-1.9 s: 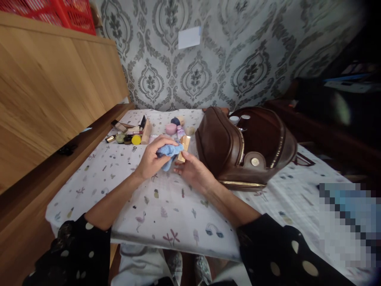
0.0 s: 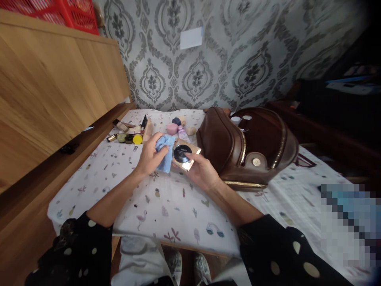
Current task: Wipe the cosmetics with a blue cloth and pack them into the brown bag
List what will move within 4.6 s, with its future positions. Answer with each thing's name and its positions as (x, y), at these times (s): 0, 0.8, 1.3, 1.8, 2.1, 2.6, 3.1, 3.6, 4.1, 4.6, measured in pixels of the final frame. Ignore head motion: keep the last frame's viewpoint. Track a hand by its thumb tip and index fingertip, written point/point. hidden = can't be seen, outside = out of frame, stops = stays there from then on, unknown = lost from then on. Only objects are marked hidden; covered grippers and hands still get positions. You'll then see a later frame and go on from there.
blue cloth: (166, 151) (170, 152) (171, 153) (173, 151) (182, 166) (170, 161) (170, 161) (196, 181) (180, 160) (187, 176)
square gold compact: (185, 154) (180, 158) (183, 159) (189, 155) (191, 154) (185, 165) (185, 160) (203, 146) (270, 110) (281, 127)
left hand: (167, 147)/(169, 141) (172, 152)/(178, 145) (171, 156)/(180, 148) (170, 155)/(179, 147) (178, 166)/(191, 162) (176, 157)/(176, 150) (172, 160)/(178, 155) (189, 170)/(203, 174) (184, 155)/(183, 149) (187, 176)/(192, 171)
right hand: (184, 153)/(183, 145) (184, 146)/(176, 152) (188, 145)/(181, 148) (200, 140)/(182, 143) (200, 140)/(184, 144) (184, 145)/(176, 152) (192, 144)/(178, 158) (213, 140)/(211, 133) (277, 109)/(283, 99) (269, 126)/(271, 118)

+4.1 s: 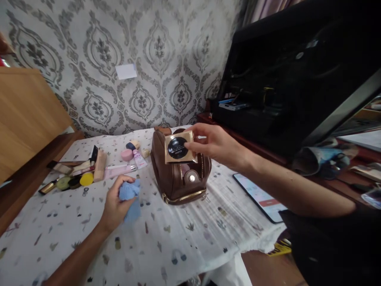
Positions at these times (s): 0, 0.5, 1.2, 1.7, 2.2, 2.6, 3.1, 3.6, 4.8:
blue cloth: (130, 199) (143, 210) (144, 210) (143, 209) (172, 171) (172, 180) (170, 183) stops
square gold compact: (179, 147) (195, 149) hidden hidden hidden hidden hidden hidden hidden
left hand: (134, 191)/(132, 185) (144, 209)/(148, 201) (141, 212)/(149, 202) (138, 210)/(150, 196) (186, 164)/(181, 163) (181, 179)/(183, 181) (180, 178)/(180, 181) (178, 180)/(179, 184) (178, 176)/(178, 179)
right hand: (182, 146)/(184, 138) (189, 149)/(188, 144) (184, 158)/(181, 155) (185, 157)/(181, 154) (190, 156)/(185, 154) (189, 157)/(184, 153) (188, 156)/(182, 153) (186, 159)/(180, 155) (189, 161)/(180, 149)

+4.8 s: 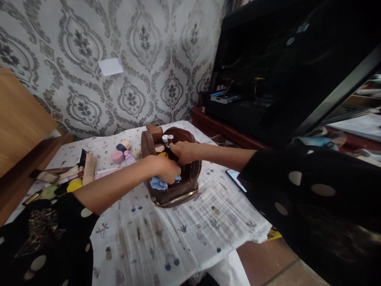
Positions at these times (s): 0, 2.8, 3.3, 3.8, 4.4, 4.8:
blue cloth: (159, 184) (108, 212) (109, 214) stops
left hand: (168, 178)/(169, 181) (119, 196)/(119, 196) (118, 198)/(120, 198) (118, 202)/(121, 199) stops

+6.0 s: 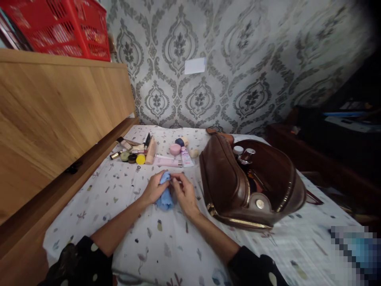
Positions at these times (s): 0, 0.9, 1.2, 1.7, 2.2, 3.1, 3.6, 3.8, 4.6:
blue cloth: (165, 192) (162, 163) (162, 164) (163, 164) (143, 160) (160, 164) (160, 163) (160, 163) (183, 156)
left hand: (170, 180)/(169, 181) (163, 164)/(166, 163) (163, 166)/(166, 162) (160, 166)/(166, 160) (142, 153)/(143, 149) (156, 167)/(162, 158) (158, 165)/(163, 158) (156, 166)/(163, 159) (181, 159)/(181, 154)
right hand: (173, 178)/(169, 176) (174, 183)/(169, 182) (174, 183)/(169, 182) (172, 183)/(168, 183) stops

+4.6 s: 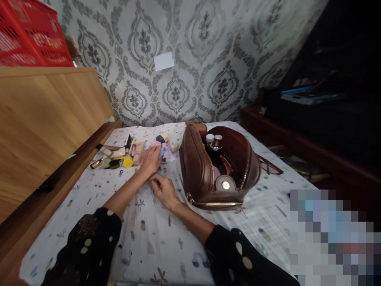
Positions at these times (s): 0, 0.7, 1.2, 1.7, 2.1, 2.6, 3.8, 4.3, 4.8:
blue cloth: (162, 153) (169, 147) (168, 154) (160, 157) (137, 187) (141, 184) (138, 208) (141, 198) (127, 204)
pink and white floral tube: (168, 153) hidden hidden (165, 146) (148, 193) (146, 195) (146, 193) (148, 194) (143, 193)
left hand: (161, 156)/(161, 151) (174, 151)/(165, 147) (176, 154)/(167, 150) (168, 146)/(163, 146) (150, 188)/(151, 177) (140, 173)/(139, 171) (132, 208)/(141, 207) (144, 191)/(148, 187) (129, 196)/(133, 190)
right hand: (153, 183)/(148, 183) (159, 180)/(153, 179) (157, 181)/(153, 182) (161, 175)/(158, 175) (154, 174)/(153, 171) (151, 189)/(152, 182) (149, 193)/(151, 186) (148, 196)/(151, 188) (149, 191)/(152, 182)

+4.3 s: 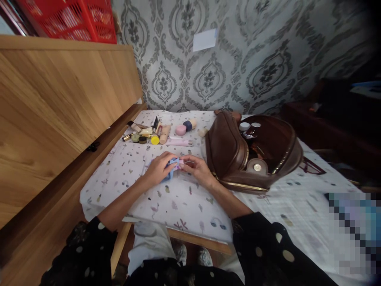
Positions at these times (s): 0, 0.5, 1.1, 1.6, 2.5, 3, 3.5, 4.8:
blue cloth: (171, 167) (157, 170) (172, 163) (159, 175) (157, 172) (169, 169) (181, 166) (187, 170)
pink and white floral tube: (178, 164) (173, 164) (180, 161) (174, 166) (174, 169) (216, 143) (282, 122) (262, 142)
left hand: (175, 162)/(178, 159) (160, 165)/(162, 161) (173, 161)/(176, 157) (163, 167)/(164, 168) (172, 154)/(168, 159) unknown
right hand: (179, 165)/(179, 161) (180, 162)/(180, 157) (180, 163)/(182, 159) (179, 165)/(180, 161) (181, 172)/(176, 164) (234, 139)/(228, 136) (300, 119)/(295, 118) (266, 133)/(263, 132)

